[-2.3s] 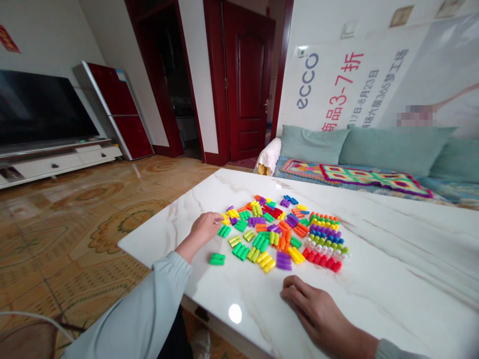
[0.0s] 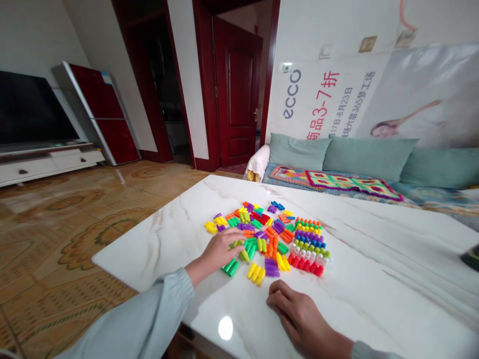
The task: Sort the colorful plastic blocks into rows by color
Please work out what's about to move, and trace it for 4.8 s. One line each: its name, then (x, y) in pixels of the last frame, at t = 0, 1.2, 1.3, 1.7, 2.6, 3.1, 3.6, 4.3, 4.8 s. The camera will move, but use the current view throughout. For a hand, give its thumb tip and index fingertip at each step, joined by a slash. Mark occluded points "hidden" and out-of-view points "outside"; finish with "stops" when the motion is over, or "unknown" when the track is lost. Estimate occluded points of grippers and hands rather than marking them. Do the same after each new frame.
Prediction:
red plastic block: (264, 219) (264, 219) (264, 219) (264, 219) (247, 211) (271, 272) (289, 281) (335, 276) (310, 287)
red plastic block: (256, 216) (256, 216) (256, 216) hidden hidden (261, 287) (267, 295) (254, 278) (274, 299)
left hand: (242, 245)/(247, 238) (247, 199)/(243, 203) (248, 200)/(243, 207) (259, 217)/(254, 214) (257, 214)/(258, 209) (279, 274)/(283, 271) (287, 274)/(289, 277) (268, 258)/(272, 264) (292, 289)/(293, 283)
right hand: (279, 307)/(270, 311) (279, 305)/(271, 310) (279, 306)/(271, 310) (278, 308)/(271, 310) (279, 307)/(271, 311) (280, 273)/(277, 262) (290, 286)/(287, 268) (340, 283)/(334, 277) (314, 285)/(305, 277)

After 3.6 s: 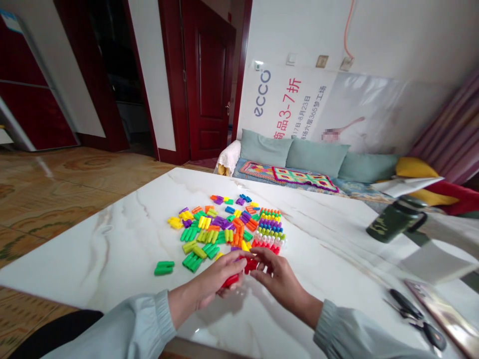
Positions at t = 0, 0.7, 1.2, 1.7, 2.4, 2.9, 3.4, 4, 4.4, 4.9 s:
red plastic block: (251, 264) (289, 254) (269, 267) (259, 254) stops
red plastic block: (231, 280) (220, 268) (238, 283) (236, 279) (249, 269) (281, 260) (275, 256) stops
left hand: (248, 258)/(251, 261) (233, 246)/(237, 252) (253, 271)/(255, 266) (248, 267)/(250, 263) (245, 257)/(254, 249) (249, 280)/(258, 267) (247, 277)/(249, 261) (253, 243)/(258, 235) stops
right hand: (252, 269)/(250, 254) (292, 260)/(288, 255) (273, 265)/(266, 259) (262, 250)/(260, 249) (250, 272)/(243, 268) (283, 259)/(280, 261) (279, 258)/(275, 255) (281, 245)/(276, 240) (278, 245)/(274, 246) (275, 246)/(272, 244)

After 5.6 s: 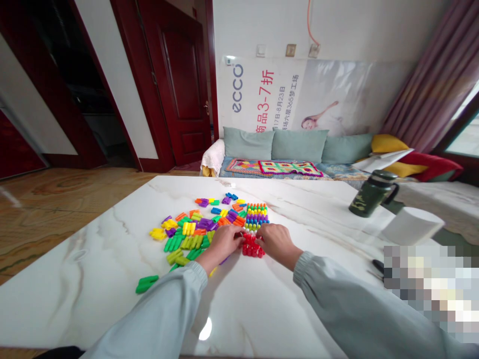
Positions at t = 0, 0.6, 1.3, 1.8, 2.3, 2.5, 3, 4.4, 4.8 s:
left hand: (242, 239)/(248, 234) (248, 253)/(249, 242) (223, 274)/(217, 286) (213, 263)/(209, 273) stops
right hand: (261, 238)/(259, 239) (263, 253)/(263, 250) (250, 307)/(260, 309) (215, 306)/(223, 307) (214, 300)/(222, 302) stops

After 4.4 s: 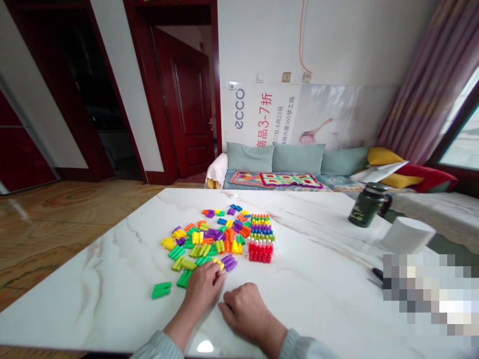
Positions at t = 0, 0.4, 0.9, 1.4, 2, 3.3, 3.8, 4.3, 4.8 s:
red plastic block: (257, 256) (257, 256) (257, 256) (257, 256) (257, 256) (255, 262) (253, 276) hidden hidden
rows of color-sorted plastic blocks: (261, 233) (261, 233) (261, 233) (261, 233) (261, 233) (255, 236) (242, 237) stops
left hand: (221, 272)/(218, 282) (221, 273)/(217, 282) (220, 272)/(217, 282) (220, 272)/(218, 282) (221, 273)/(217, 283) (234, 290)/(227, 248) stops
right hand: (223, 306)/(229, 312) (223, 306)/(229, 311) (223, 306)/(229, 311) (223, 306)/(230, 311) (223, 306)/(230, 312) (261, 212)/(256, 210) (263, 242)/(264, 236) (250, 263)/(256, 243) (249, 268)/(256, 244)

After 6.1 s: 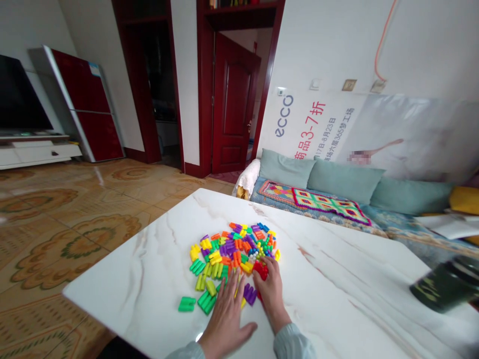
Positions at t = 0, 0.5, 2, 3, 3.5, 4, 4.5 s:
pile of colorful plastic blocks: (234, 256) (228, 256) (227, 258) (232, 255) (231, 259) (229, 247) (230, 233)
left hand: (250, 325)/(245, 277) (250, 325)/(244, 275) (245, 312)/(250, 284) (254, 293)/(254, 261) (290, 310)/(286, 283) (266, 270)/(264, 255) (273, 245)/(272, 235)
right hand: (259, 269)/(260, 259) (256, 239)/(258, 234) (261, 267)/(270, 259) (254, 282)/(260, 261) (287, 277)/(291, 265) (284, 277)/(289, 266) (281, 277)/(288, 267)

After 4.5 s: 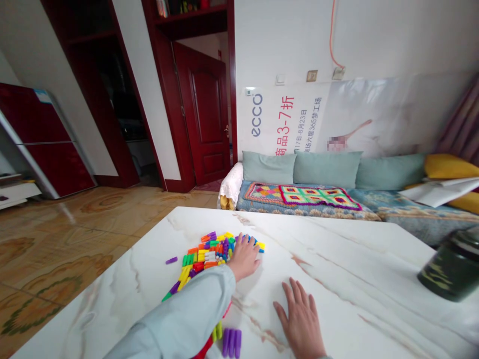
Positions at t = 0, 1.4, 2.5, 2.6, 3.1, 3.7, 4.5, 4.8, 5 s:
pile of colorful plastic blocks: (210, 257) (193, 267) (188, 291) (189, 291) (185, 295) (186, 292) (180, 292) (188, 286) (193, 286)
purple triple plastic block: (231, 342) (231, 342) (211, 316) (209, 313) (208, 320) (208, 320) (208, 320) (206, 318) (202, 317)
yellow triple plastic block: outside outside (203, 338) (202, 333) (199, 337) stops
left hand: (260, 262)/(259, 249) (247, 259)/(252, 254) (241, 334)/(245, 311) (253, 325)/(256, 299) outside/(193, 337) outside/(202, 339) outside/(205, 342) (148, 282)/(143, 268) (165, 266)/(167, 256)
right hand: (276, 302)/(282, 285) (277, 302)/(284, 285) (278, 301)/(284, 284) (278, 301)/(284, 284) (279, 302)/(284, 285) (236, 336)/(249, 304) (235, 299)/(245, 279) (225, 281)/(241, 263) (211, 281)/(226, 259)

